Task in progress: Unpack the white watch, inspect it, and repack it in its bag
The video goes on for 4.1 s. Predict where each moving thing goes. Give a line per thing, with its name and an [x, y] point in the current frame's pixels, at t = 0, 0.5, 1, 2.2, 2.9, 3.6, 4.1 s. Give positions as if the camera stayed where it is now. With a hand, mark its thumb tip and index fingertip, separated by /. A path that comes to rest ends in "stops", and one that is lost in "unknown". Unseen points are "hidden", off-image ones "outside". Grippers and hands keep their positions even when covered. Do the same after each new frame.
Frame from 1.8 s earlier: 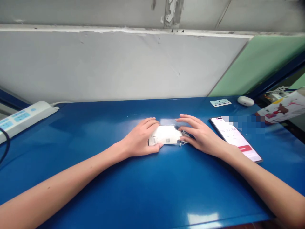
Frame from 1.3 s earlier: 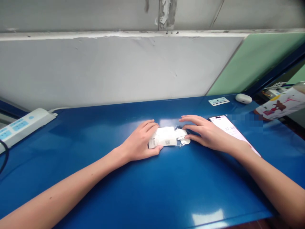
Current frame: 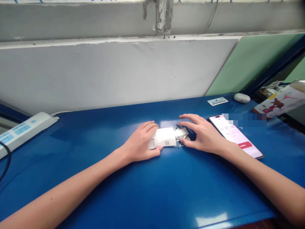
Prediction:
white wristwatch: [181, 133] [185, 135] [186, 127] [165, 116] [162, 124] stops
clear plastic bag with white card and round tag: [164, 138] [164, 138] [163, 138] [157, 136] stops
left hand: [160, 147]/[161, 131] [160, 147]/[162, 131] [160, 147]/[161, 130] [172, 131]/[180, 138] [168, 134]/[176, 143] [169, 135]/[177, 143] [172, 135]/[178, 140]
right hand: [182, 139]/[179, 129] [184, 142]/[184, 135] [190, 132]/[185, 126] [160, 101]/[161, 115] [161, 105]/[145, 112] [162, 109]/[145, 112] [158, 105]/[152, 110]

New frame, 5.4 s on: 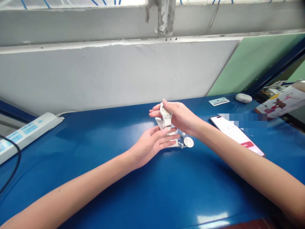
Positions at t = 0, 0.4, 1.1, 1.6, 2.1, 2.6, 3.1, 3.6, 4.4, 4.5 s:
white wristwatch: [166, 115] [166, 125] [166, 123] [163, 117] [174, 128] [188, 130] [180, 132] [179, 133] hidden hidden
left hand: [171, 128]/[175, 124] [180, 137]/[180, 142] [174, 134]/[178, 139] [159, 127]/[163, 121] [170, 146]/[169, 126] [168, 144]/[167, 130] stops
right hand: [162, 100]/[154, 110] [159, 105]/[148, 118] [167, 96]/[164, 115] [173, 117]/[167, 109] [184, 133]/[176, 129] [190, 134]/[187, 130] [185, 137]/[179, 134] [185, 134]/[181, 132] [183, 142]/[177, 140] [182, 145]/[175, 140]

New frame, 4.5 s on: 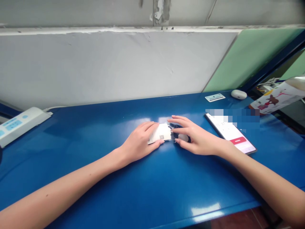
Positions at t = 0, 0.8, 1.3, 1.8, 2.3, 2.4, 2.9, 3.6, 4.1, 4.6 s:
clear plastic bag with white card and round tag: [161, 133] [162, 132] [163, 132] [163, 133] [163, 132] [162, 132] [162, 132] [163, 132] [166, 134] [171, 136]
left hand: [162, 141]/[162, 127] [163, 141]/[160, 125] [163, 142]/[161, 126] [162, 140]/[162, 126] [162, 141]/[162, 126] [162, 140]/[163, 126] [163, 142]/[163, 127] [163, 141]/[163, 126] [162, 143]/[165, 125] [164, 155]/[159, 114]
right hand: [176, 141]/[170, 136] [178, 128]/[173, 130] [175, 136]/[175, 136] [176, 132]/[169, 133] [175, 136]/[169, 132] [174, 137]/[167, 131] [172, 142]/[167, 129] [177, 127]/[174, 129] [180, 129]/[174, 127] [177, 121]/[176, 125]

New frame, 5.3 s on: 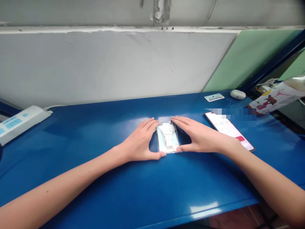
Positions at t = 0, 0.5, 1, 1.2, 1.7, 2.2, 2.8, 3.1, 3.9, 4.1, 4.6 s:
clear plastic bag with white card and round tag: [168, 137] [168, 137] [168, 136] [168, 136] [167, 135] [164, 131] [167, 132] [167, 132] [168, 133] [167, 132] [166, 130]
left hand: [164, 156]/[162, 125] [165, 155]/[162, 122] [165, 154]/[161, 123] [166, 155]/[161, 123] [163, 150]/[162, 121] [161, 139]/[161, 123] [163, 145]/[157, 123] [163, 146]/[157, 125] [163, 146]/[157, 125] [163, 145]/[158, 124] [160, 137]/[159, 127]
right hand: [177, 151]/[172, 120] [178, 155]/[172, 118] [179, 153]/[172, 118] [179, 152]/[171, 118] [178, 149]/[172, 118] [181, 135]/[171, 122] [183, 142]/[175, 119] [184, 143]/[175, 120] [183, 142]/[175, 120] [183, 141]/[176, 120] [182, 131]/[174, 127]

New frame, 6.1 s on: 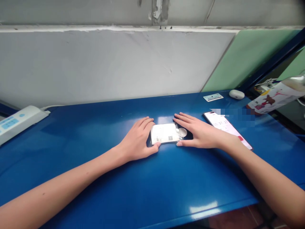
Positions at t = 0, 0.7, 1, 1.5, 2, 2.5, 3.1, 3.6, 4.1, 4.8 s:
right hand: [179, 146]/[173, 119] [179, 146]/[173, 120] [177, 142]/[172, 120] [174, 133]/[170, 124] [178, 131]/[166, 124] [181, 128]/[172, 128] [178, 132]/[171, 126] [179, 138]/[172, 131] [175, 136]/[170, 132] [183, 131]/[178, 127]

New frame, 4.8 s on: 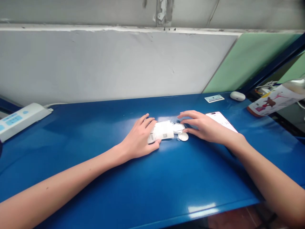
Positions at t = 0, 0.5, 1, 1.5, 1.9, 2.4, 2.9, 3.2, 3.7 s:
white wristwatch: [178, 128] [179, 131] [180, 129] [181, 118] [179, 117] [175, 120] [168, 117] [176, 105] [164, 113]
left hand: [159, 140]/[158, 125] [159, 142]/[159, 126] [158, 141]/[157, 125] [158, 144]/[159, 126] [160, 141]/[156, 118] [157, 134]/[153, 107] [161, 129]/[163, 122] [165, 126]/[170, 131] [173, 126]/[180, 131]
right hand: [184, 130]/[180, 127] [178, 139]/[172, 128] [178, 135]/[172, 128] [184, 123]/[178, 111] [185, 122]/[188, 97] [185, 123]/[176, 115] [174, 120]/[164, 117] [168, 102]/[170, 104] [169, 90]/[148, 108]

